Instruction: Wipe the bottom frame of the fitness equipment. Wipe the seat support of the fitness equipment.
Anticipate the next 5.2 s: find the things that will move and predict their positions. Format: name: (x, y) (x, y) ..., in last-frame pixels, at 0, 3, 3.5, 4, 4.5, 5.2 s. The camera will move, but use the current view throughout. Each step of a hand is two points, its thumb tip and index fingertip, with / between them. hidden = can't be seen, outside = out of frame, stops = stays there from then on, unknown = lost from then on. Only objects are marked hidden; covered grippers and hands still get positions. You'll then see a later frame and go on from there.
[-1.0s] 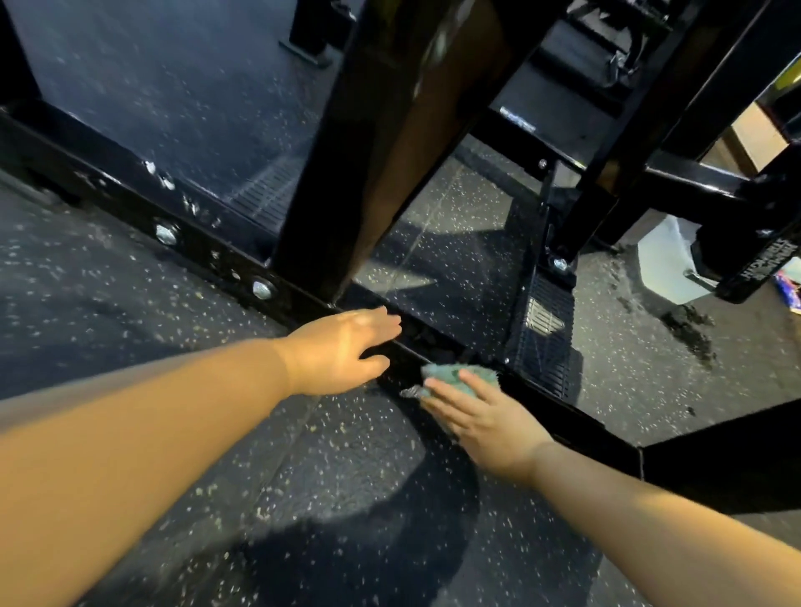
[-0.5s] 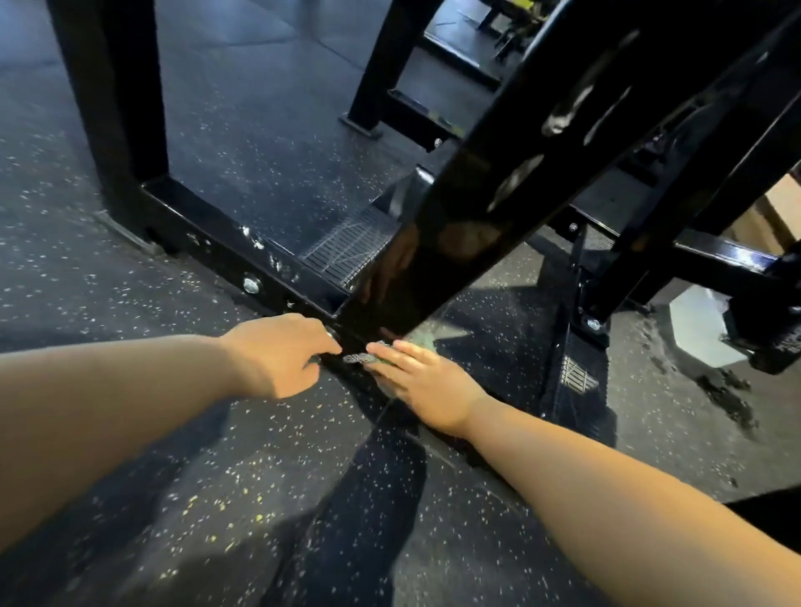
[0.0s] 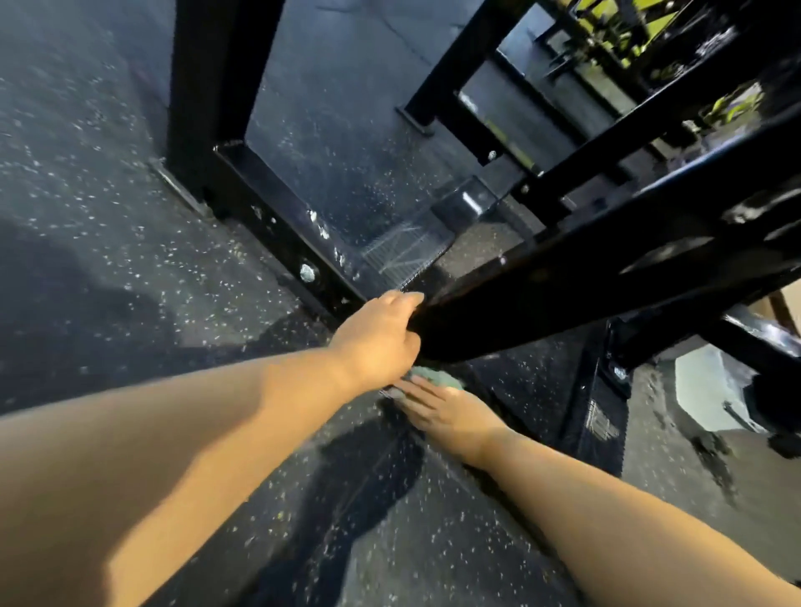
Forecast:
green cleaning cloth: (429, 380) outside outside outside outside hidden
right hand: (425, 417)/(405, 395) (699, 187)/(767, 59) outside (782, 174)/outside outside unknown

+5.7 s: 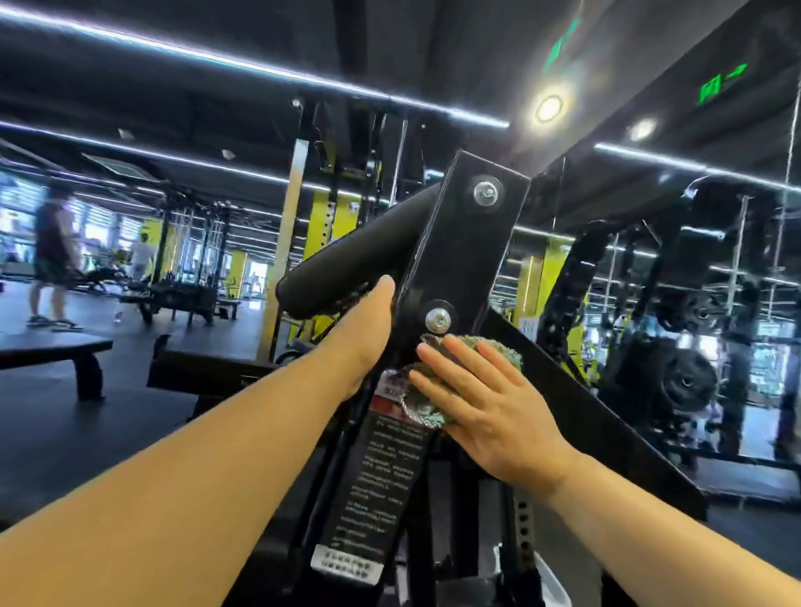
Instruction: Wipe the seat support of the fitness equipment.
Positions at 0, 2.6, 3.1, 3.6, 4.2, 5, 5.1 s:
green cleaning cloth: (461, 375) (427, 173) (449, 175) (454, 176) (494, 161) (461, 190) (482, 188)
right hand: (437, 411)/(414, 360) (428, 154)/(410, 166) (441, 153)/(426, 170) (445, 163)/(440, 175) (482, 196)/(434, 129) (433, 159)/(416, 169) (472, 161)/(448, 183)

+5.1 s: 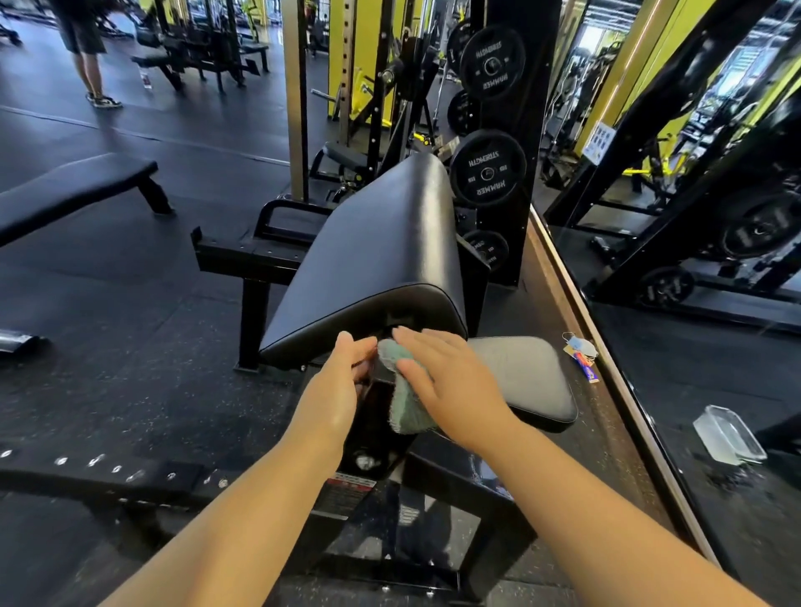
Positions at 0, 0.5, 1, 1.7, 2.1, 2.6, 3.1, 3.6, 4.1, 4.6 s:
green cleaning cloth: (404, 386) (380, 368) (365, 371) (300, 376) (391, 344) (363, 353) (363, 367) (363, 373) (368, 364) (357, 391)
left hand: (350, 332)/(384, 332) (341, 333)/(359, 327) (331, 337)/(352, 334) (266, 353)/(246, 317) (376, 338)/(377, 317) (365, 342)/(365, 325) (355, 365)/(366, 337) (346, 376)/(357, 350) (351, 371)/(363, 349) (340, 399)/(350, 375)
right hand: (397, 359)/(390, 325) (377, 369)/(378, 336) (356, 365)/(362, 332) (292, 365)/(292, 343) (401, 319)/(380, 307) (392, 329)/(374, 324) (388, 336)/(378, 343) (387, 331)/(376, 335) (409, 325)/(389, 326) (385, 334)/(372, 341)

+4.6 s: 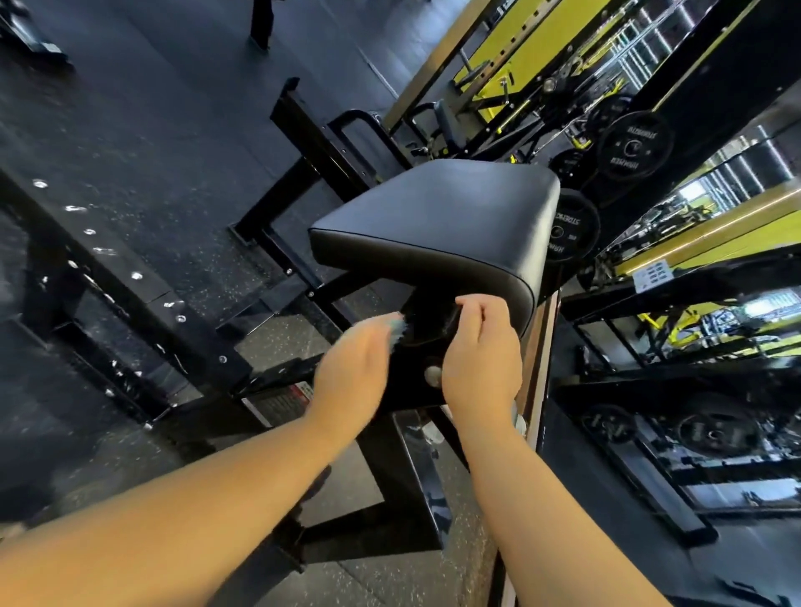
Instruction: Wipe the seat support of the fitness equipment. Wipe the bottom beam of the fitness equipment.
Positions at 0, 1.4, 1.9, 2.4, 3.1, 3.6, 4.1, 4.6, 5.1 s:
green cleaning cloth: (394, 332) (376, 332) (399, 327) (335, 347) (386, 355) (372, 369) (286, 385) (243, 345) (203, 349)
left hand: (378, 327)/(395, 313) (403, 331)/(417, 299) (393, 326)/(408, 304) (325, 341)/(337, 334) (414, 387)/(387, 326) (404, 385)/(388, 341) (291, 354)/(305, 352) (183, 315)/(196, 326) (118, 267)/(150, 237)
right hand: (473, 302)/(455, 299) (479, 308)/(458, 304) (494, 316)/(469, 304) (472, 315)/(456, 302) (475, 398)/(508, 375) (457, 397)/(454, 370) (349, 410)/(346, 391) (239, 340)/(257, 325) (175, 329)/(180, 318)

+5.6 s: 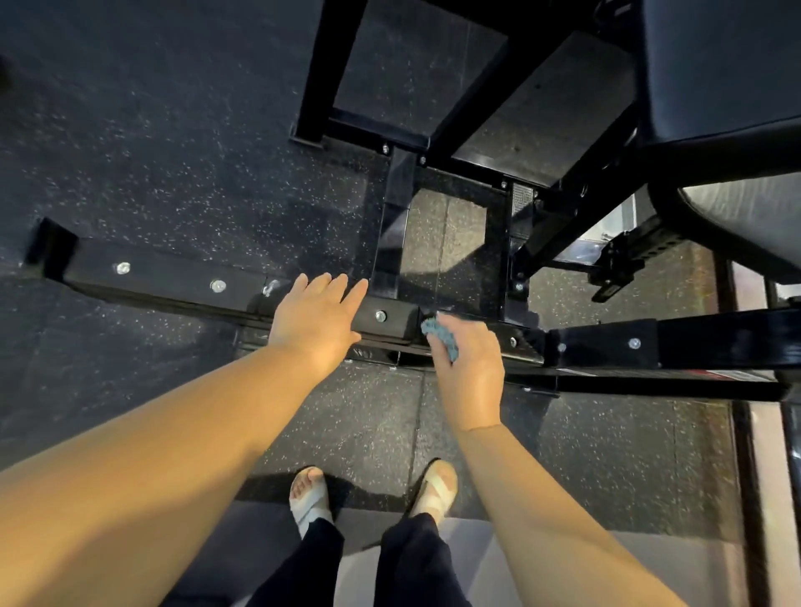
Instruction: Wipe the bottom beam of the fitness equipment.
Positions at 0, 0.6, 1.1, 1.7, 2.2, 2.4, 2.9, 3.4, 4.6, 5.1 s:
green cleaning cloth: (441, 337) (420, 329) (440, 302) (428, 330) (446, 337) (456, 383) (437, 339) (471, 340) (480, 325) (457, 331)
right hand: (434, 333)/(437, 316) (426, 331)/(442, 310) (440, 310)/(446, 288) (420, 368)/(421, 348) (421, 326)/(432, 314) (442, 361)/(444, 355) (420, 353)/(446, 314) (462, 333)/(475, 314) (448, 337)/(453, 326) (454, 348)/(455, 329)

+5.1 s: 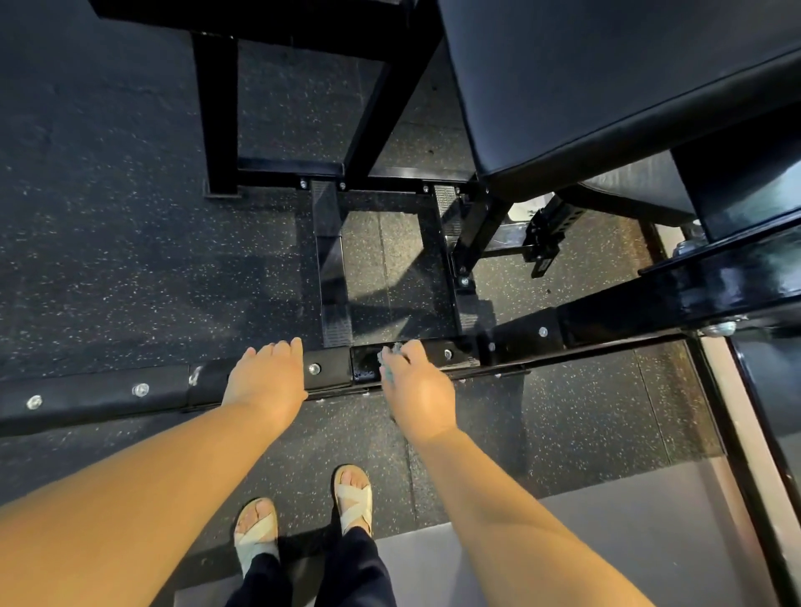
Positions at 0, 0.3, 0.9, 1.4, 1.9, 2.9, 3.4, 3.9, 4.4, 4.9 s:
green cleaning cloth: (393, 357) (396, 364) (360, 404) (286, 394) (286, 392) (273, 407) (281, 413) (241, 332) (196, 377) (202, 380)
left hand: (307, 378)/(298, 323) (311, 376)/(301, 321) (237, 396)/(224, 328) (221, 388)/(222, 329) (218, 385)/(220, 328) (219, 385)/(218, 327) (126, 415)/(91, 348) (120, 400)/(100, 359) (125, 400)/(107, 356) (125, 400)/(107, 358)
right hand: (394, 374)/(391, 355) (385, 366)/(390, 351) (345, 437)/(339, 402) (293, 435)/(286, 401) (306, 418)/(282, 376) (284, 425)/(273, 413) (285, 431)/(275, 412) (233, 334)/(238, 326) (199, 377)/(199, 371) (215, 383)/(202, 371)

